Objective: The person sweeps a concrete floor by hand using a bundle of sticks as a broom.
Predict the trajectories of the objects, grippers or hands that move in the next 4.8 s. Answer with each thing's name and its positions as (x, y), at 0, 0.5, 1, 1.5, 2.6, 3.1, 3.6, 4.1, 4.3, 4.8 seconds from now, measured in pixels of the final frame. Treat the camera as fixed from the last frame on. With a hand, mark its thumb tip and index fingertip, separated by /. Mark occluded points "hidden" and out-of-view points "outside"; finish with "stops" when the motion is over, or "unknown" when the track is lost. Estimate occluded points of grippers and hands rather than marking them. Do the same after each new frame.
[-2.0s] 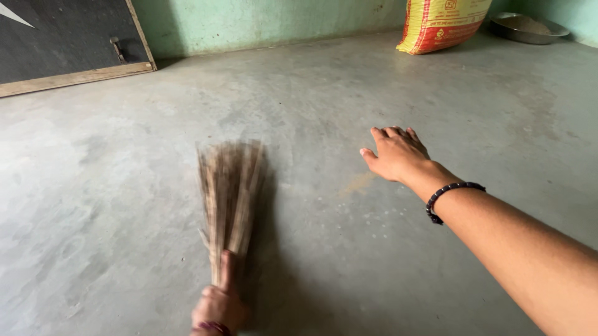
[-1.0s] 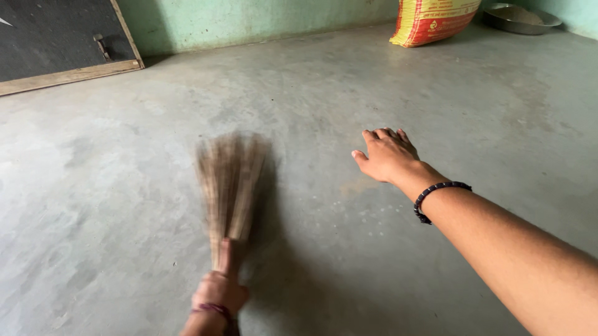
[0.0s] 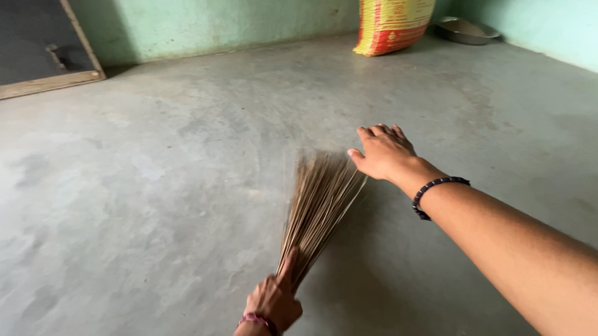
stick bundle broom: (307, 231) (384, 292) (374, 239) (363, 223) (507, 331) (485, 264) (434, 222) (494, 256) (470, 224) (520, 281)
left hand: (287, 299)/(289, 243) (328, 316)/(357, 291) (320, 280)/(357, 240) (322, 263)/(345, 226) outside/(494, 324) (443, 296)/(476, 258) (397, 263)/(415, 228) (437, 279)/(480, 254) (429, 256)/(454, 223) (462, 304)/(497, 276)
right hand: (352, 149)/(363, 125) (391, 156)/(403, 132) (397, 164)/(408, 142) (418, 189)/(429, 168) (458, 191)/(469, 171) (476, 191)/(488, 170) (515, 199)/(529, 178) (585, 225)/outside outside outside

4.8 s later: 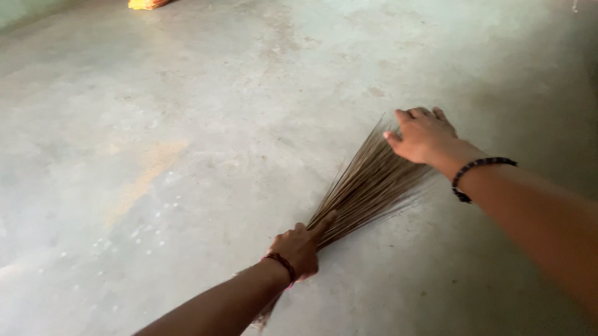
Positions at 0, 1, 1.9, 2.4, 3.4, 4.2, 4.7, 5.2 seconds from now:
stick bundle broom: (344, 207) (371, 210) (399, 209) (302, 152) (381, 161) (372, 149) (359, 154) (472, 224)
left hand: (306, 256)/(327, 212) (331, 256)/(360, 213) (368, 256)/(390, 214) (295, 205)/(286, 164) (367, 211)/(365, 166) (362, 194)/(357, 158) (343, 191)/(343, 159) (433, 258)/(458, 225)
right hand: (389, 134)/(400, 111) (400, 128)/(411, 105) (387, 132)/(397, 111) (378, 128)/(392, 107) (438, 132)/(458, 112) (439, 132)/(452, 109) (436, 120)/(450, 100) (427, 108)/(435, 86)

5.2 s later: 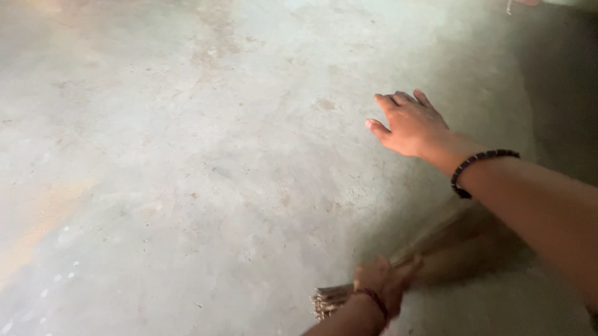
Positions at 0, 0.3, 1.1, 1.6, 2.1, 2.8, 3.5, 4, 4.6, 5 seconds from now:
stick bundle broom: (430, 257) (350, 209) (352, 194) (282, 160) (355, 180) (313, 156) (376, 167) (391, 168) (477, 153) (329, 128)
left hand: (391, 301)/(416, 257) (328, 265)/(334, 218) (332, 237)/(334, 202) (280, 216)/(271, 178) (341, 224)/(348, 183) (300, 203)/(303, 158) (359, 208)/(368, 167) (376, 204)/(385, 166) (437, 206)/(445, 170) (334, 168)/(320, 133)
right hand: (373, 125)/(381, 97) (359, 121)/(368, 95) (361, 122)/(370, 98) (367, 124)/(378, 100) (351, 123)/(360, 99) (330, 110)/(344, 90) (396, 121)/(411, 102) (406, 122)/(420, 102) (412, 123)/(426, 103) (410, 114)/(426, 96)

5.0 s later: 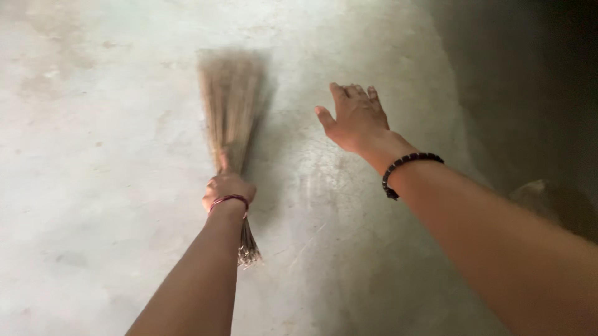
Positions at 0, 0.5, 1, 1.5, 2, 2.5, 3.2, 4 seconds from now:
stick bundle broom: (231, 140) (294, 150) (170, 146) (134, 186) (247, 170) (102, 182) (239, 156) (237, 168)
left hand: (247, 189)/(221, 147) (283, 206)/(282, 163) (174, 212)/(158, 162) (138, 247)/(106, 236) (230, 223)/(236, 175) (122, 235)/(80, 200) (231, 201)/(219, 171) (221, 220)/(220, 176)
right hand: (319, 112)/(336, 85) (290, 91)/(297, 57) (258, 82)/(268, 50) (263, 88)/(274, 57) (246, 95)/(257, 65) (266, 96)/(279, 66) (261, 103)/(272, 74) (236, 98)/(248, 67)

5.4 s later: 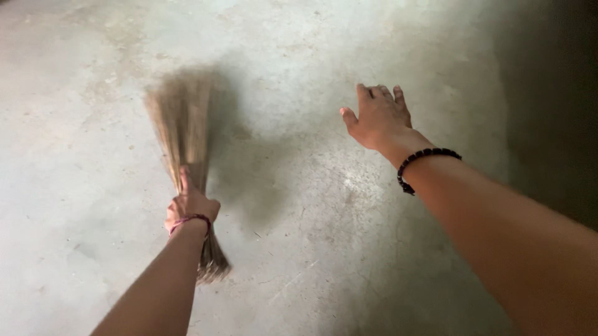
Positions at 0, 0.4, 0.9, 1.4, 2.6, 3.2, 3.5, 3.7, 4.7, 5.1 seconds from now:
stick bundle broom: (189, 161) (356, 161) (269, 139) (369, 153) (307, 117) (329, 143) (277, 105) (324, 115) (375, 141) (288, 102)
left hand: (209, 201)/(182, 177) (337, 205)/(350, 163) (268, 179)/(247, 168) (349, 200)/(362, 163) (300, 160)/(292, 127) (294, 180)/(321, 144) (280, 147)/(269, 106) (301, 158)/(318, 119) (350, 182)/(367, 140) (291, 143)/(282, 103)
right hand: (344, 111)/(362, 85) (356, 109)/(374, 82) (386, 107)/(404, 84) (383, 93)/(399, 65) (365, 68)/(384, 52) (341, 80)/(356, 60) (352, 79)/(367, 60) (358, 80)/(375, 61) (357, 78)/(372, 58) (368, 79)/(385, 61)

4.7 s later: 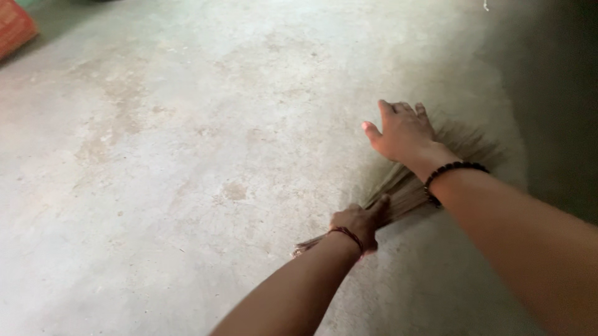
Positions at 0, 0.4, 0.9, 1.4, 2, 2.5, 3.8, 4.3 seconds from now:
stick bundle broom: (392, 196) (293, 153) (447, 267) (266, 153) (313, 187) (176, 164) outside (70, 328)
left hand: (366, 245)/(384, 193) (297, 198)/(286, 154) (422, 299)/(461, 258) (267, 198)/(256, 157) (280, 235)/(297, 189) (200, 210)/(174, 193) outside outside
right hand: (368, 127)/(384, 103) (381, 129)/(399, 107) (363, 141)/(381, 119) (383, 146)/(401, 124) (375, 125)/(394, 102) (291, 110)/(304, 82) outside outside

